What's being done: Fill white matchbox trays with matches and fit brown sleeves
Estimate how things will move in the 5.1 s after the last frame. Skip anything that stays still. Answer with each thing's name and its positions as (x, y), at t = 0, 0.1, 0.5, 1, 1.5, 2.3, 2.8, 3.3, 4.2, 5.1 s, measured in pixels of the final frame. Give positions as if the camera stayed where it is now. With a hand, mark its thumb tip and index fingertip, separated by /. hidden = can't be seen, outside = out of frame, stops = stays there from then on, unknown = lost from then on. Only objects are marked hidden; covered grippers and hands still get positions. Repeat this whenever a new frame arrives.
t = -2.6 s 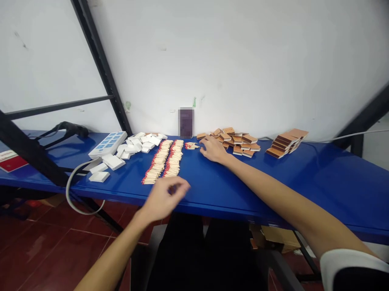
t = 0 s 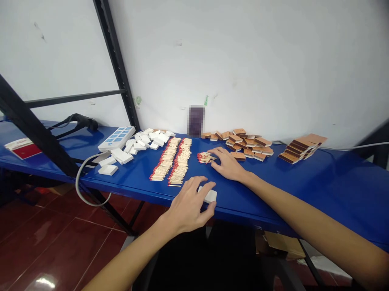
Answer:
left hand: (214, 203)/(217, 186) (212, 207)/(219, 186) (209, 206)/(222, 190) (211, 203)/(221, 189) (212, 203)/(221, 192) (212, 201)/(219, 191) (213, 202)/(218, 189) (210, 202)/(209, 187) (213, 203)/(213, 190) (213, 202)/(213, 189)
right hand: (212, 162)/(206, 153) (214, 162)/(208, 156) (213, 163)/(211, 162) (215, 163)/(212, 164) (220, 167)/(217, 167) (209, 163)/(207, 164) (212, 168)/(210, 169) (211, 165)/(208, 167) stops

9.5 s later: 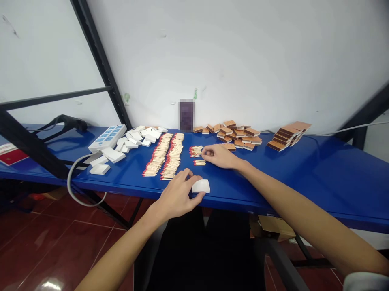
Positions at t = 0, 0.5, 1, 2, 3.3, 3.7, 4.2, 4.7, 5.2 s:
right hand: (204, 157)/(204, 160) (200, 156)/(200, 159) (199, 157)/(199, 160) (199, 154)/(197, 156) (199, 154)/(196, 153) (201, 154)/(201, 156) (199, 157)/(200, 161) (201, 157)/(199, 160) (200, 154)/(198, 157)

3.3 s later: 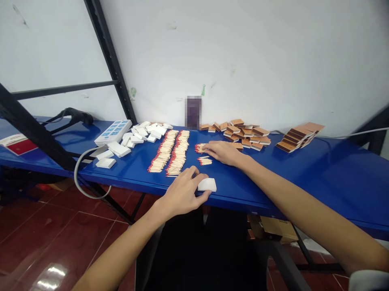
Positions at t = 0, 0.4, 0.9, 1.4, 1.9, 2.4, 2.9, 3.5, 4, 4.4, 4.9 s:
right hand: (205, 151)/(202, 151) (207, 152)/(207, 154) (205, 155)/(206, 158) (207, 155)/(205, 158) (206, 152)/(204, 155) (205, 153)/(206, 158) (205, 151)/(203, 155) stops

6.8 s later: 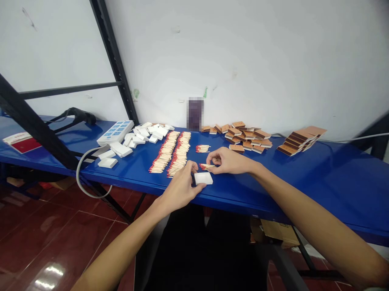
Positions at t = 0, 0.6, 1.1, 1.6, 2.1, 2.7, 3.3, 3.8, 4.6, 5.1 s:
bunch of red-tipped matches: (207, 167) (204, 177) stops
bunch of red-tipped matches: hidden (205, 167) (205, 167) (205, 167) (207, 167) (208, 166) (204, 177) stops
left hand: (203, 185)/(198, 173) (205, 184)/(205, 173) (205, 184)/(207, 176) (206, 184)/(208, 179) (205, 184)/(209, 179) (205, 185)/(202, 175) (206, 184)/(205, 177) (207, 184)/(206, 178) (206, 185)/(205, 178) (207, 185)/(203, 182)
right hand: (207, 171)/(210, 170) (207, 181)/(208, 180) (206, 181)/(207, 181) (209, 184)/(209, 181) (210, 170)/(209, 166) (213, 169)/(214, 168) (206, 176)/(207, 178) (207, 183)/(208, 182) stops

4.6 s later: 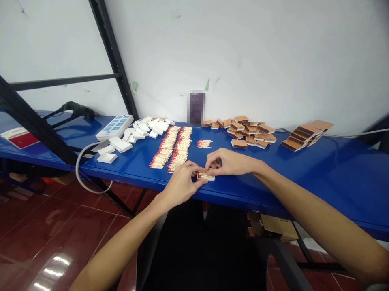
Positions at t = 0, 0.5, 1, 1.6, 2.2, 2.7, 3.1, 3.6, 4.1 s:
right hand: (206, 175)/(207, 175) (207, 177)/(209, 177) (206, 177)/(208, 178) (211, 152)/(209, 151) (209, 148)/(209, 151) (207, 148)/(208, 152) (209, 153)/(210, 156) (207, 149)/(204, 149) (206, 147)/(202, 149)

